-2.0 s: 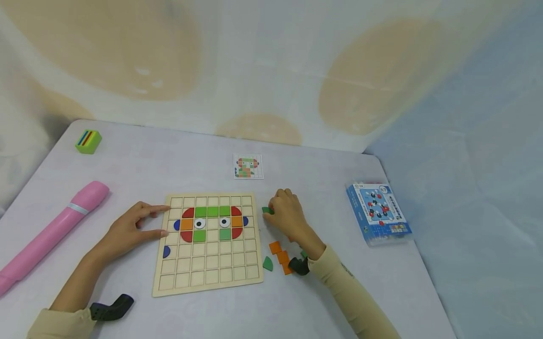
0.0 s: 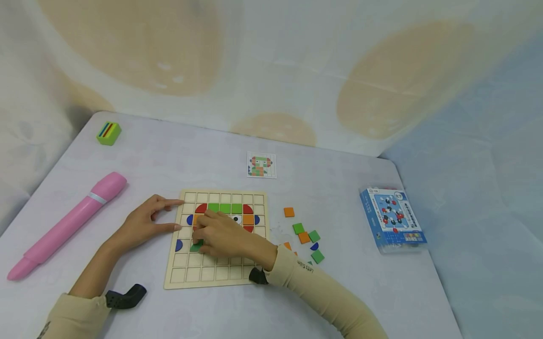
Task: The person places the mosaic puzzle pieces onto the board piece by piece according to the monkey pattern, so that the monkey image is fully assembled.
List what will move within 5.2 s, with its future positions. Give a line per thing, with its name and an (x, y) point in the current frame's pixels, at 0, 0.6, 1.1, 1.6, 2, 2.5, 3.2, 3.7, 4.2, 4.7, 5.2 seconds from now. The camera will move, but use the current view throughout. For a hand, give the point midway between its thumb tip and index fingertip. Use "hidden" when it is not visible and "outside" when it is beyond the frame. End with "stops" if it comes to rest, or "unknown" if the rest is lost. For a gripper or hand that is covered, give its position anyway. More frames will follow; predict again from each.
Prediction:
orange square tile: (288, 212) (288, 212) (289, 212) (290, 217) (259, 227) (210, 244) stops
right hand: (198, 248) (228, 232) (287, 217) (292, 219) (260, 229) (214, 244) (215, 244) (288, 229) (304, 239) (306, 239) (299, 241)

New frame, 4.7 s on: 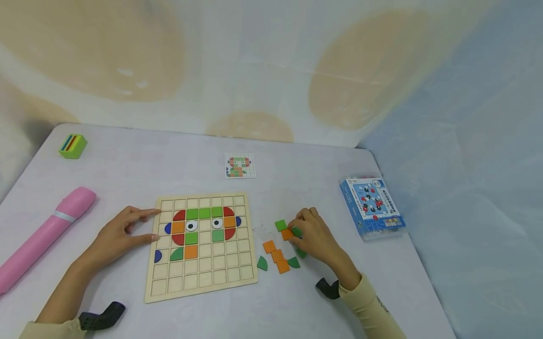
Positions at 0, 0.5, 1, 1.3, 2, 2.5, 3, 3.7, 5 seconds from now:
orange square tile: (287, 234) (281, 236) (232, 246) (209, 251) stops
blue semicircle tile: (299, 243) (299, 243) (299, 243) (299, 243) (299, 243) (299, 242) (299, 242) (297, 242) (165, 268)
right hand: (290, 236) (283, 239) (237, 247) (216, 250) (209, 249) (261, 239) (301, 245) (295, 243) (163, 270)

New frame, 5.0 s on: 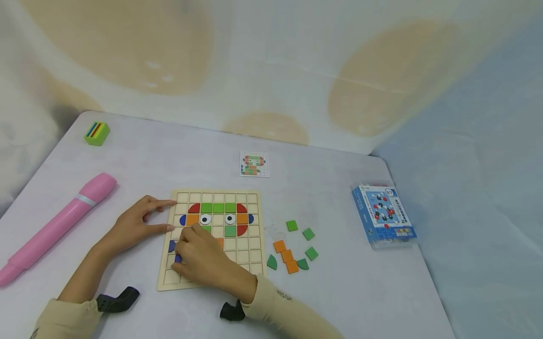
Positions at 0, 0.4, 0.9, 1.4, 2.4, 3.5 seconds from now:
light green square tile: (292, 226) (292, 226) (292, 226) (292, 226) (281, 233) (187, 260)
right hand: (177, 260) (178, 261) (172, 262) (251, 240) (281, 234) (187, 261)

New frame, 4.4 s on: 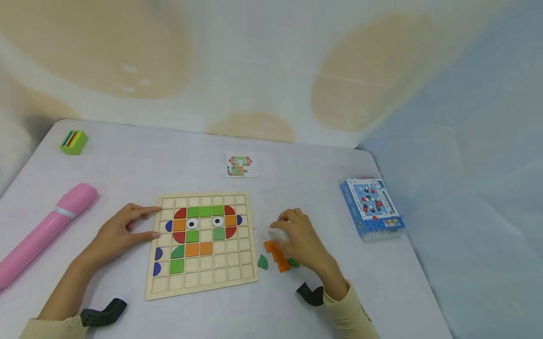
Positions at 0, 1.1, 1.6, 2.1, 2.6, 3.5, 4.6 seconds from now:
green square tile: hidden (268, 235) (210, 257) (191, 263) stops
orange square tile: (277, 255) (277, 255) (277, 255) (277, 255) (277, 255) (278, 255) (236, 256)
right hand: (271, 236) (271, 239) (214, 257) (195, 263) (210, 260) (280, 256) (237, 257)

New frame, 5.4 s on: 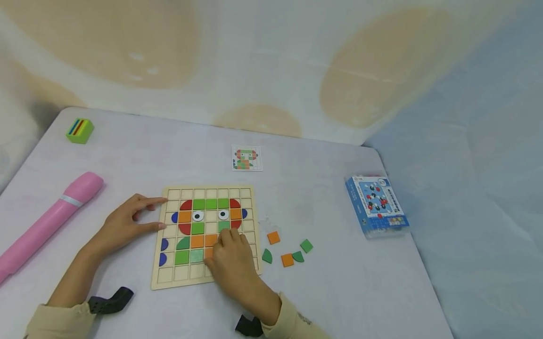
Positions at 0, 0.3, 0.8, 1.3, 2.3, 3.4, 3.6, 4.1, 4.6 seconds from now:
green quarter-circle tile: (267, 256) (267, 256) (267, 255) (267, 256) (268, 255) (223, 253) stops
right hand: (213, 255) (231, 251) (273, 254) (276, 253) (268, 256) (221, 256) (220, 256) (259, 238) (310, 251)

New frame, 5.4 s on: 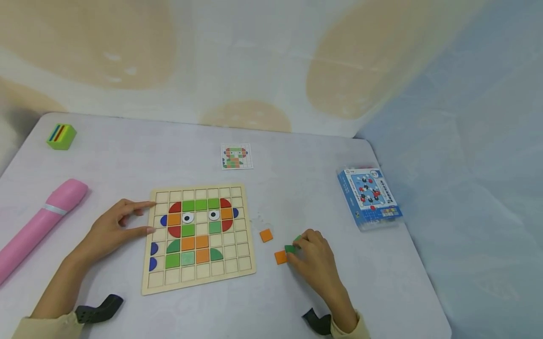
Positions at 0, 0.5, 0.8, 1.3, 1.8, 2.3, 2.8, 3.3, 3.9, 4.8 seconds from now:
green quarter-circle tile: (290, 250) (225, 258) (173, 278) (153, 278) stops
orange square tile: (266, 235) (266, 235) (266, 235) (266, 235) (266, 235) (266, 235) (265, 237) (265, 240) (247, 246) (168, 276)
right hand: (291, 252) (228, 260) (176, 277) (159, 280) (157, 279) (171, 277) (257, 244) (268, 241) (249, 249) (176, 274)

